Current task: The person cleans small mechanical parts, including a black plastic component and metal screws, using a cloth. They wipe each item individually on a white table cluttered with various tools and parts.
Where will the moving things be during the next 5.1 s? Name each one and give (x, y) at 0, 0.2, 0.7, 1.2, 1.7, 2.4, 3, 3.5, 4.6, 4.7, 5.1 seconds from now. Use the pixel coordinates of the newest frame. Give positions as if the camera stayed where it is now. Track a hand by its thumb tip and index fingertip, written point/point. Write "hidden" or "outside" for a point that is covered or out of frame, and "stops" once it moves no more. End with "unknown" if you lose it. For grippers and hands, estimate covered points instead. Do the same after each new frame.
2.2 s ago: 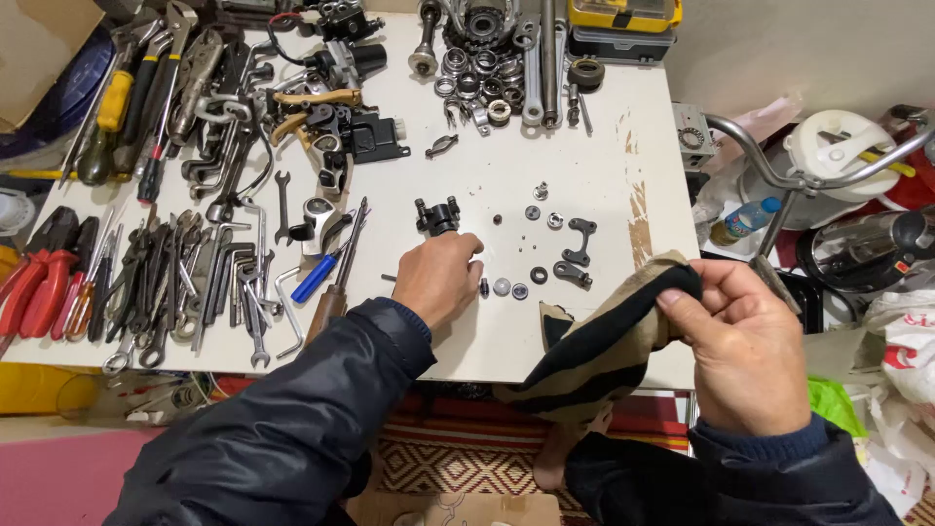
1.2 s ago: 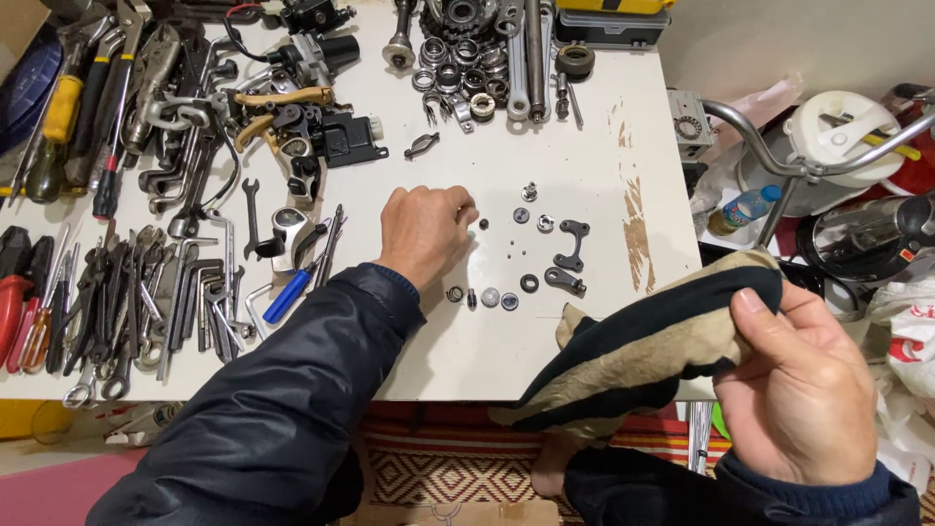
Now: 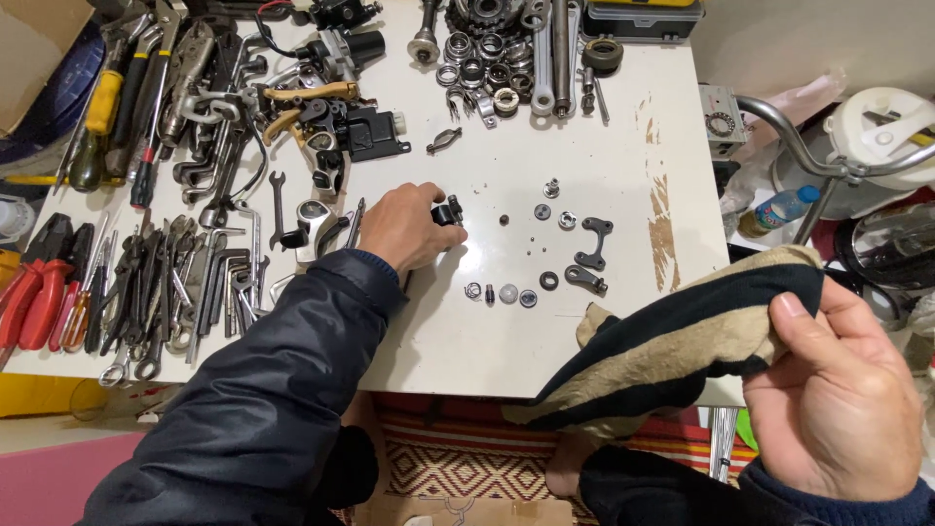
black and beige striped cloth: (672, 345) (679, 350) (681, 375) (655, 422) (643, 432) (653, 442) (637, 409) (625, 403) (670, 375) (665, 378) (618, 389)
black cylindrical caliper housing: (444, 212) (444, 212) (482, 202) (564, 304) (573, 316) (592, 296) (546, 252) (478, 211) (456, 229) stops
left hand: (464, 234)/(439, 198) (463, 234)/(444, 209) (496, 223)/(497, 193) (550, 341)/(584, 278) (557, 303)/(596, 288) (568, 316)/(603, 271) (536, 235)/(558, 243) (465, 187)/(481, 203) (467, 243)/(453, 209) (468, 247)/(464, 215) (510, 245)/(506, 231)
right hand: (779, 305)/(784, 265) (786, 305)/(791, 268) (771, 279)/(770, 257) (651, 292)/(613, 312) (625, 319)/(617, 348) (652, 319)/(635, 324) (702, 321)/(711, 279) (731, 304)/(750, 273) (850, 282)/(882, 263) (848, 276)/(877, 258) (676, 301)/(692, 253)

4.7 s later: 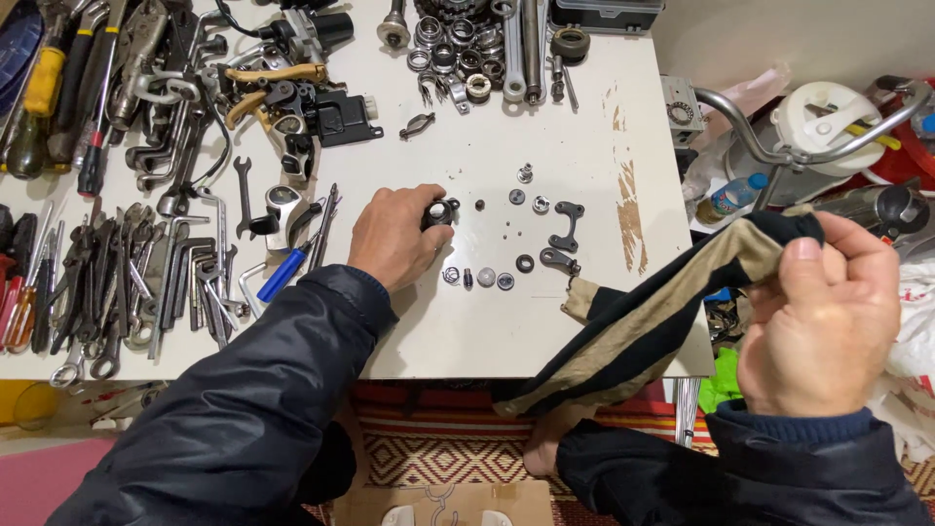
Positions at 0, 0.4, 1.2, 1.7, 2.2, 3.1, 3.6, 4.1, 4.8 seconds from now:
black and beige striped cloth: (657, 314) (610, 335) (497, 336) stops
small black lever arm with bolt: (558, 260) (558, 260) (527, 203) (499, 152) (323, 190) (326, 222) (345, 226) stops
thick dark hex key: (365, 284) (365, 284) (365, 284) (365, 284) (365, 284) (375, 282) (405, 235) (416, 241) (409, 243)
left hand: (446, 230)/(442, 199) (489, 226)/(485, 212) (551, 257)/(553, 263) (508, 177)/(492, 172) (325, 215)/(319, 173) (337, 250)/(323, 206) (349, 252)/(335, 213) (349, 249)/(339, 218) (355, 234)/(353, 213)
right hand: (801, 243)/(824, 226) (648, 274)/(661, 230) (632, 277)/(643, 248) (564, 264)/(563, 246) (362, 308)/(385, 311) (368, 307)/(389, 310) (390, 258)/(398, 225) (402, 260)/(412, 227) (390, 275)/(398, 239)

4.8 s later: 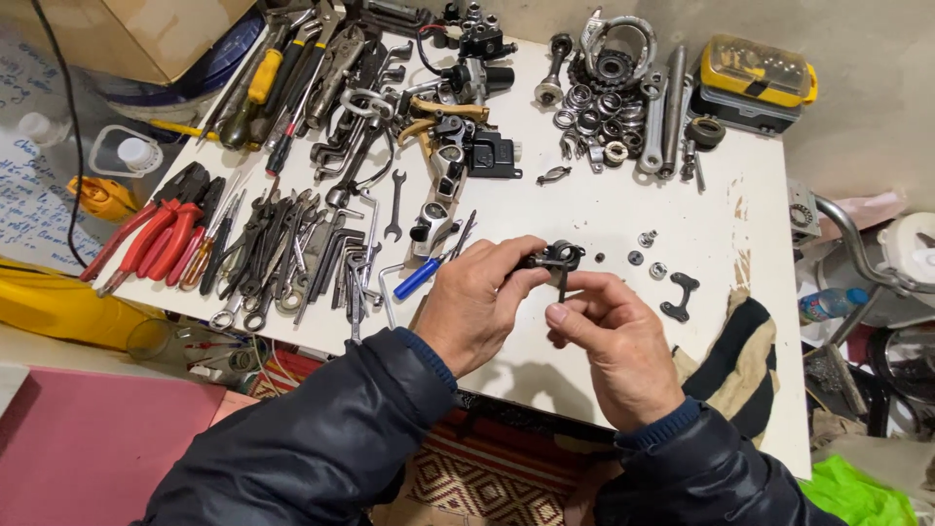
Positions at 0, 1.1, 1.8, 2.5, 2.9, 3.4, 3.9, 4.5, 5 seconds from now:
black and beige striped cloth: (735, 368) (735, 368) (728, 389) (735, 401) (731, 403) (758, 406) (738, 392) (716, 375) (709, 402)
small black lever arm with bolt: (536, 260) hidden (785, 341) (738, 404) (726, 394) (741, 400) hidden hidden (740, 404)
thick dark hex key: (562, 282) hidden (830, 405) (787, 454) (762, 441) (781, 455) hidden hidden hidden
left hand: (543, 265)/(545, 248) (677, 328)/(655, 283) (674, 430)/(661, 421) (726, 417)/(708, 390) (729, 409)/(713, 382) (742, 427)/(742, 382) (762, 413)/(717, 402) (768, 412)/(742, 398) (738, 386)/(720, 380)
right hand: (550, 307)/(557, 276) (670, 330)/(655, 311) (833, 356)/(811, 338) (760, 403)/(740, 398) (758, 388)/(737, 398) (771, 388)/(757, 414) (747, 399)/(741, 426) (778, 407)/(761, 440) (759, 391)/(769, 430)

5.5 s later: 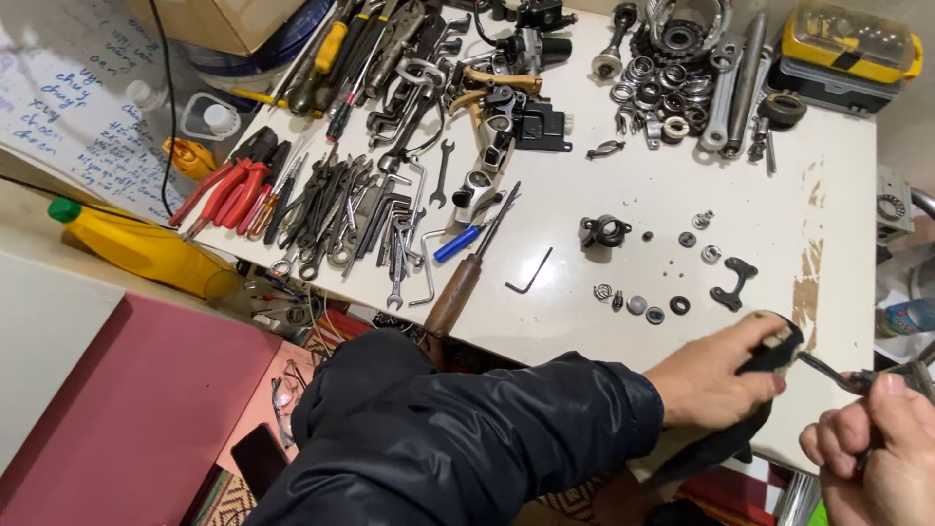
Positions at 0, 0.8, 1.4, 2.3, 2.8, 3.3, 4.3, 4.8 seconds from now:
black and beige striped cloth: (738, 402) (755, 388) (804, 404) (795, 403) stops
small black lever arm with bolt: (830, 371) (827, 369) (823, 389) (805, 356) (774, 340) (750, 339) (740, 346) (713, 358)
thick dark hex key: (874, 431) (861, 440) (852, 447) (839, 420) (808, 405) (789, 407) (786, 413) hidden
thin black hex key: (535, 275) (535, 275) (535, 275) (535, 275) (550, 259) (586, 278) (698, 336) (695, 338)
left hand: (782, 383)/(788, 335) (732, 411)/(771, 398) (727, 409)/(736, 379) (711, 367)/(700, 334) (549, 282)/(532, 269) (615, 310)/(616, 295) (669, 335)/(695, 331) (678, 329)/(712, 334)
right hand: (882, 371)/(877, 425) (876, 364)/(864, 416) (862, 386)/(837, 435) (849, 360)/(833, 400) (826, 344)/(799, 376) (805, 343)/(782, 369) (790, 347)/(763, 377) (750, 352)/(742, 412)

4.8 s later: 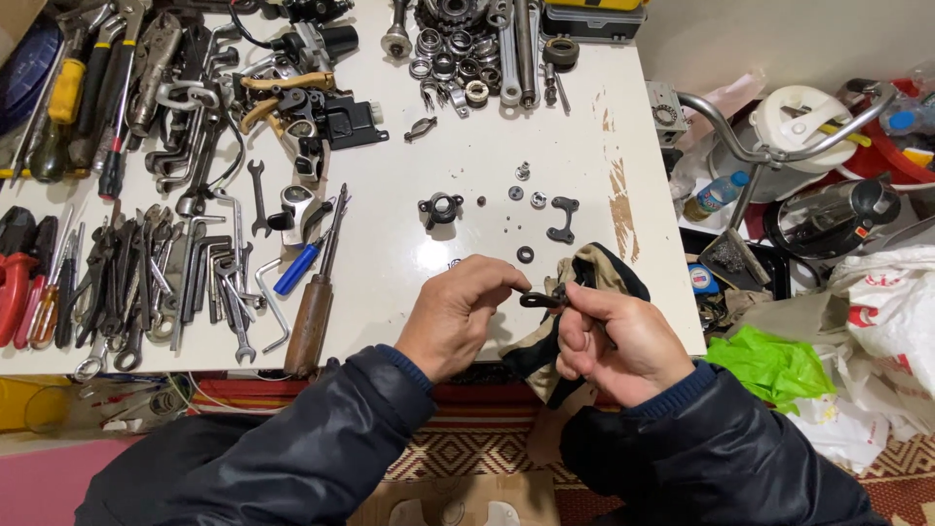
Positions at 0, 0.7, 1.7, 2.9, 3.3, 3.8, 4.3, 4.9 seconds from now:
small black lever arm with bolt: (542, 300) (534, 311) hidden (507, 293) stops
thick dark hex key: hidden hidden hidden (553, 285) hidden hidden hidden (582, 311)
thin black hex key: (516, 289) hidden hidden (490, 353) hidden hidden hidden hidden
left hand: (506, 285)/(530, 280) (507, 311)/(536, 301) (536, 308)/(527, 316) (494, 266)/(506, 286) (509, 273)/(508, 297) (518, 283)/(513, 306) (515, 276)/(512, 298) (524, 286)/(515, 290)
right hand: (569, 282)/(574, 338) (562, 298)/(559, 319) (545, 301)/(545, 337) (550, 297)/(536, 288) (542, 296)/(537, 300) (529, 303)/(528, 327) (529, 298)/(519, 313) (534, 298)/(521, 309)

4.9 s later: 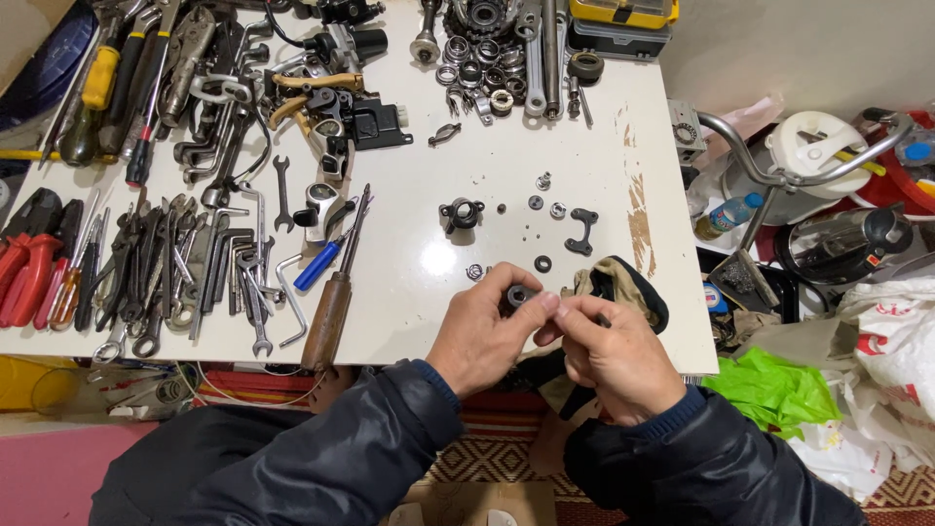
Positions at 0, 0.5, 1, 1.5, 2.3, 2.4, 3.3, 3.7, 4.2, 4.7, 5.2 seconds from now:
small black lever arm with bolt: (522, 297) (538, 286) (531, 289) (529, 308) (529, 299) stops
thick dark hex key: (602, 321) (609, 313) (592, 323) (576, 334) (589, 314) hidden hidden hidden hidden hidden hidden
thin black hex key: hidden (447, 231) (392, 265) stops
left hand: (548, 293)/(536, 297) (431, 257)/(441, 237) (476, 245)/(476, 232) (523, 314)/(529, 308) (521, 305)/(532, 291) stops
right hand: (554, 305)/(540, 315) (565, 298)/(553, 312) (558, 294)/(544, 317) (543, 305)/(534, 309) (540, 315)/(541, 302) (541, 300)/(537, 304) (549, 297)/(538, 308) (549, 292)/(539, 304) (550, 293)/(539, 310) (549, 296)/(536, 316) (538, 308)/(544, 297)

